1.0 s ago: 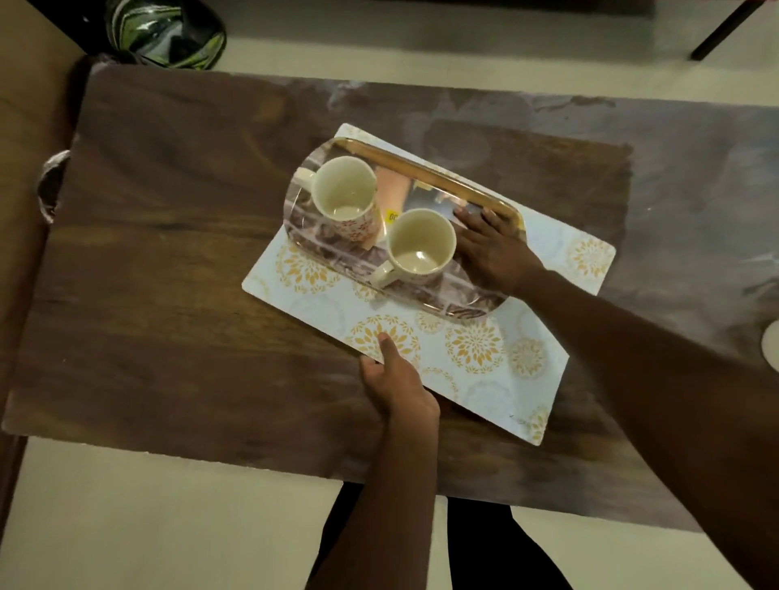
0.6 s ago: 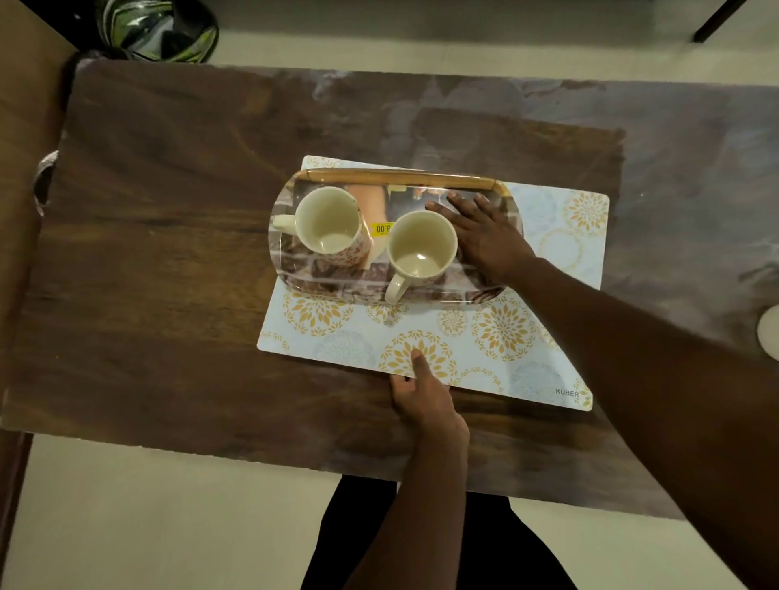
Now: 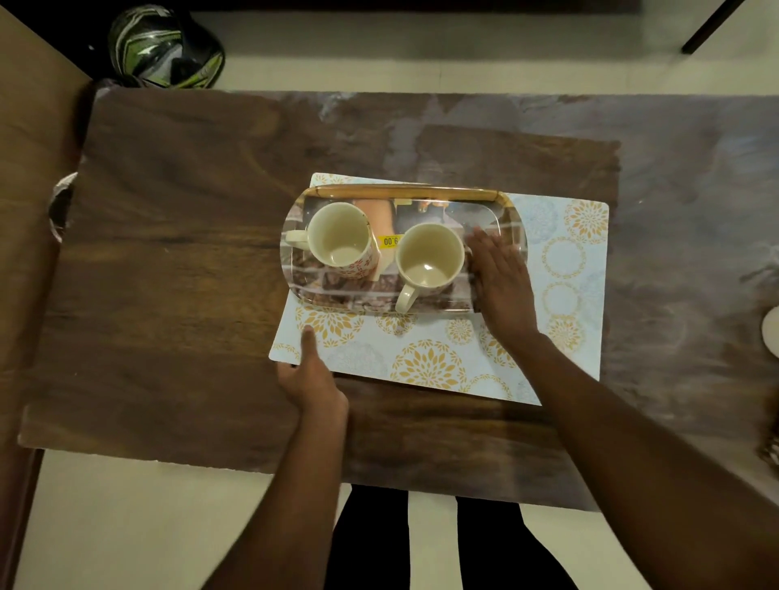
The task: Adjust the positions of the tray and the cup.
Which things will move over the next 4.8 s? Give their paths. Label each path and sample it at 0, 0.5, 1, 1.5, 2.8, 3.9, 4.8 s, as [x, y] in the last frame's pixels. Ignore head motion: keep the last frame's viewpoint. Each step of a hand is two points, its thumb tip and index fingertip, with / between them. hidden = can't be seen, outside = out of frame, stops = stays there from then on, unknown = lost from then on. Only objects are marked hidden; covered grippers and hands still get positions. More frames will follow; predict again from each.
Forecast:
white placemat with gold floral pattern: [446, 287] [449, 288] [408, 288] [399, 286] stops
printed oval serving tray: [404, 249] [405, 249] [363, 256] [361, 256] [416, 269] [416, 269] [408, 276]
cream mug with red flowers: [341, 240] [341, 240] [341, 240] [297, 248] [355, 263] [369, 259] [364, 267]
cream mug with red flowers: [430, 258] [430, 258] [430, 258] [384, 263] [452, 276] [472, 256] [470, 277]
left hand: [315, 329]/[306, 333] [296, 302]/[295, 300] [256, 316]/[254, 310] [244, 274]/[239, 255] [395, 280]/[374, 214] [382, 293]/[374, 221] [307, 299]/[303, 296]
right hand: [480, 268]/[476, 234] [506, 285]/[521, 255] [460, 291]/[476, 252] [476, 271]/[485, 248] [461, 321]/[408, 266] [435, 268]/[475, 209] [513, 328]/[533, 292]

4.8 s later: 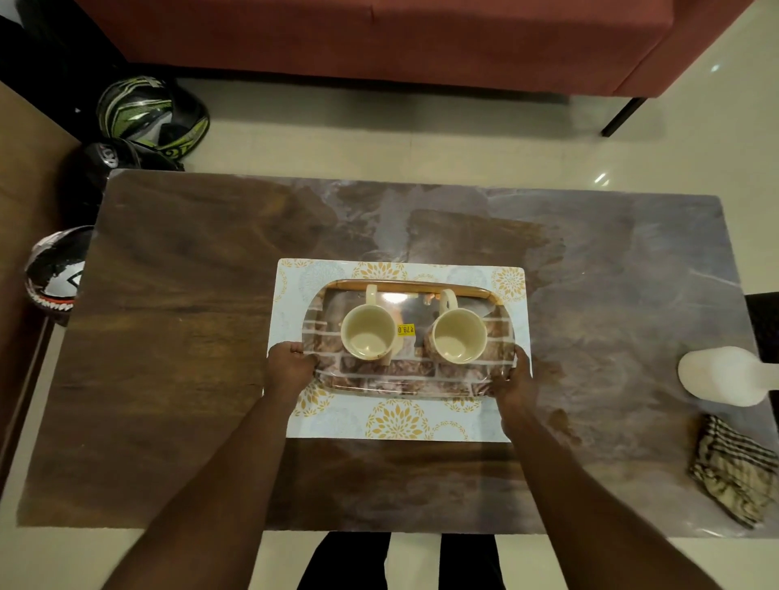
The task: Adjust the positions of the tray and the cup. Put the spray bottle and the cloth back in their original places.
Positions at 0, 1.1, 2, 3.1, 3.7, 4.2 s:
printed oval serving tray: [408, 339] [392, 342] stops
cream mug with red flowers: [370, 333] [358, 339] [326, 337] [326, 337] [326, 337] hidden
cream mug with red flowers: [458, 337] [445, 340] [423, 336] stops
white spray bottle with blue nozzle: [733, 376] [733, 376] [733, 376] [752, 372] [773, 370] outside
checkered cloth: [735, 470] [735, 470] [735, 470] [746, 466] [772, 461] outside
left hand: [320, 363]/[318, 362] [388, 353]/[374, 315] [610, 318]/[601, 265] outside outside outside
right hand: [496, 380]/[510, 349] [416, 358]/[428, 317] [606, 351]/[627, 320] [710, 468]/[737, 424] [750, 478]/[749, 432] outside

